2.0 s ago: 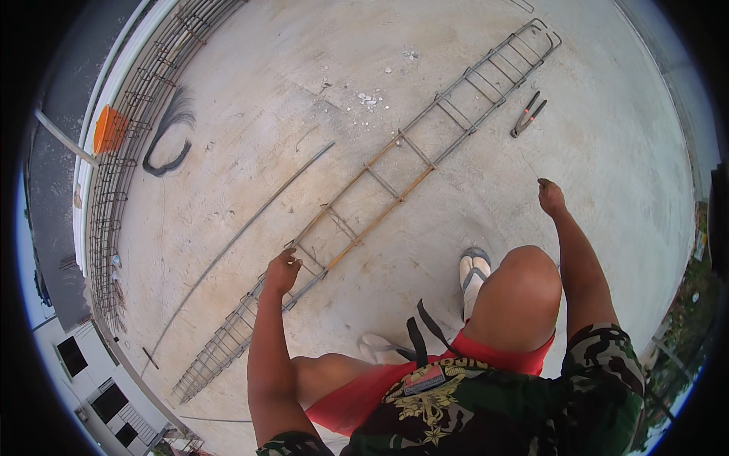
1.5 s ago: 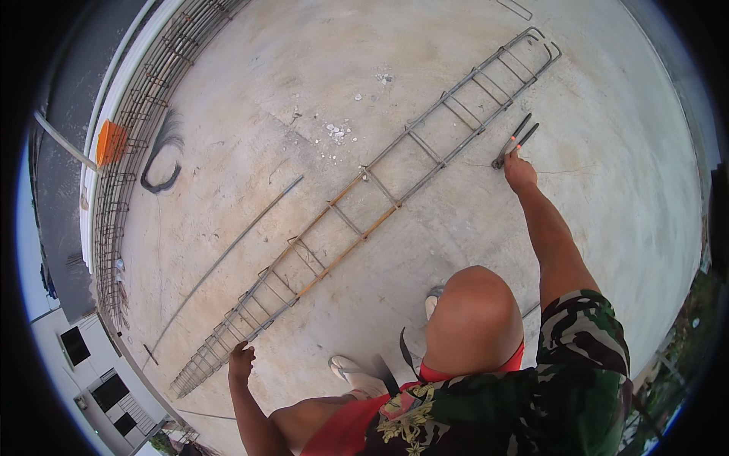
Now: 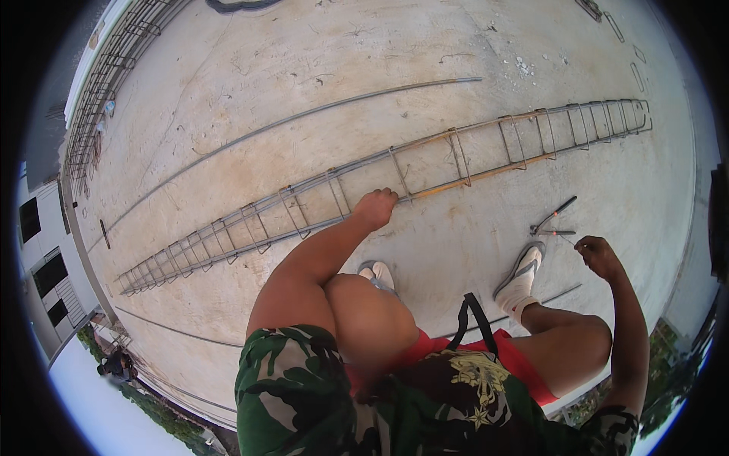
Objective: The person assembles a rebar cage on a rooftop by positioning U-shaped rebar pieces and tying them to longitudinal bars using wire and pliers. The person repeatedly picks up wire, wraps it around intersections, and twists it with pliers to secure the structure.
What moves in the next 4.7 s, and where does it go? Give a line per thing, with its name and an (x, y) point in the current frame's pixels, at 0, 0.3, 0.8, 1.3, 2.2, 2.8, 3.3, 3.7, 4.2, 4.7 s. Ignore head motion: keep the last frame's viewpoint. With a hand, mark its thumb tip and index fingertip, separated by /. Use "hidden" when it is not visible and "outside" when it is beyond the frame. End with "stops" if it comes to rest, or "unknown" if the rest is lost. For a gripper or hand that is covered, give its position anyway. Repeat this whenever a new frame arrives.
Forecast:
thin piece of tie wire: (566, 239) (486, 223) (438, 225) (457, 246) (481, 249) (456, 255) (451, 253) (433, 247) (430, 242) (417, 208)
left hand: (390, 206)/(390, 202) (400, 211)/(390, 202) (408, 201)/(394, 206) (407, 200)/(393, 202) (408, 201)/(393, 202) (404, 205)/(396, 197) (409, 202)/(402, 195) (409, 200)/(399, 200) (408, 193)/(402, 189) (411, 197)/(408, 197)
right hand: (580, 247)/(578, 249) (493, 226)/(494, 225) (437, 220)/(430, 213) (449, 215)/(445, 213) (460, 223)/(456, 225) (437, 221)/(437, 222) (436, 216)/(432, 210) (424, 207)/(417, 200) (413, 199)/(409, 199) (414, 201)/(414, 203)

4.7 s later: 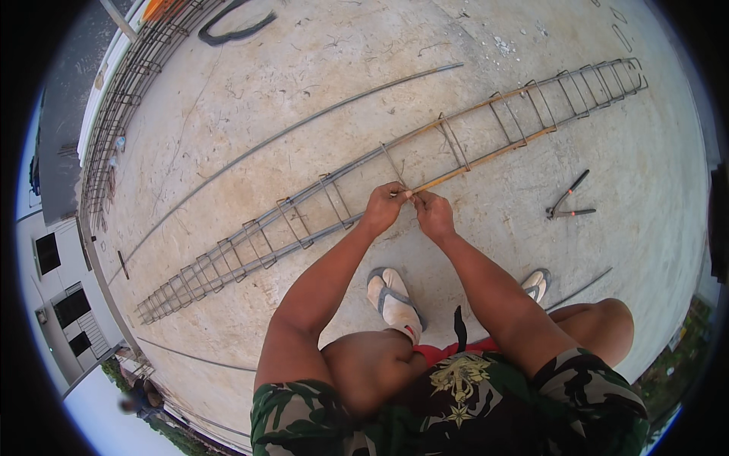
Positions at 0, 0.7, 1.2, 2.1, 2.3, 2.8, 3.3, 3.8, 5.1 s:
thin piece of tie wire: (419, 205) (418, 201) (413, 202) (415, 201) (414, 199) (416, 198) (427, 200) (500, 163) (478, 259)
left hand: (409, 193)/(408, 196) (409, 203)/(405, 194) (407, 201)/(402, 186) (404, 189)/(403, 189) (405, 187)/(405, 189) (402, 187)/(402, 188) (398, 203)/(409, 194) (395, 198)/(398, 181) (410, 214)/(412, 220)
right hand: (415, 199)/(417, 202) (417, 200)/(420, 202) (413, 200)/(418, 205) (414, 199)/(420, 205) (412, 199)/(419, 205) (414, 198)/(420, 203) (427, 204)/(430, 204) (413, 182)/(416, 179) (563, 215)/(562, 204)

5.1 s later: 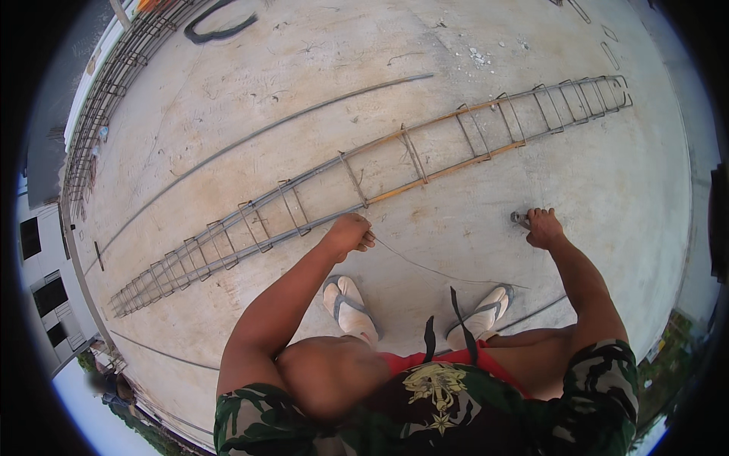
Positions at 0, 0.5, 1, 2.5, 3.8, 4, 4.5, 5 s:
black-handled tying pliers: (531, 221) (490, 265) (404, 210) (399, 229) (409, 222) (415, 224) (412, 222) (407, 227)
thin piece of tie wire: (436, 271) (401, 278) (419, 266) (414, 260) (463, 241) (515, 253) (485, 269) (454, 285)
left hand: (369, 223)/(371, 229) (383, 233)/(387, 231) (404, 230)/(407, 220) (386, 222)/(388, 228) (419, 231)/(423, 215) (420, 233)/(426, 215) (417, 233)/(422, 214) (421, 240)/(424, 221)
right hand: (532, 232)/(532, 221) (492, 275)/(488, 267) (437, 227)/(424, 198) (404, 236)/(414, 238) (425, 243)/(431, 227) (433, 239)/(443, 228) (426, 251)/(439, 230) (413, 266)/(436, 254)

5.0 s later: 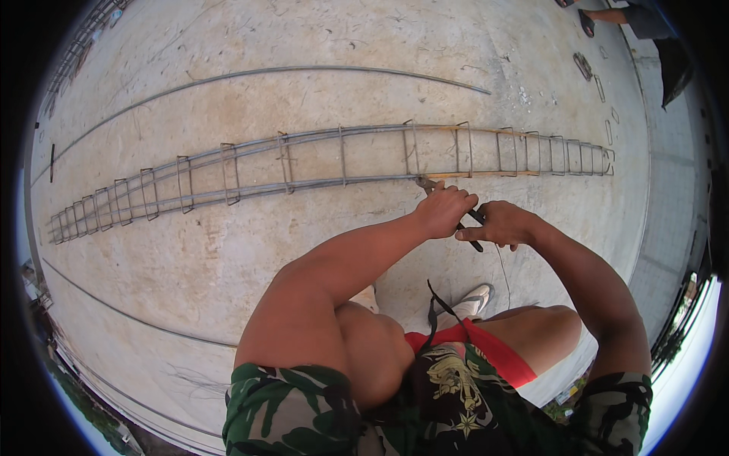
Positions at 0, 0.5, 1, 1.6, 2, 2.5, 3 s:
black-handled tying pliers: (451, 209) (448, 209) (424, 218) (432, 209) stops
thin piece of tie wire: (501, 262) (491, 244) (481, 230) (501, 213) (481, 208) (486, 215) (463, 225)
left hand: (459, 223)/(468, 207) (451, 219)/(465, 207) (432, 225)/(439, 217) (437, 216)/(432, 216) (463, 201)/(458, 204) (385, 143)/(380, 126) (379, 137)/(378, 130)
right hand: (472, 241)/(484, 235) (467, 226)/(467, 240) (477, 243)/(482, 223) (515, 216)/(513, 215) (494, 216)/(490, 212) (493, 217)/(490, 215) (477, 233)/(471, 232)

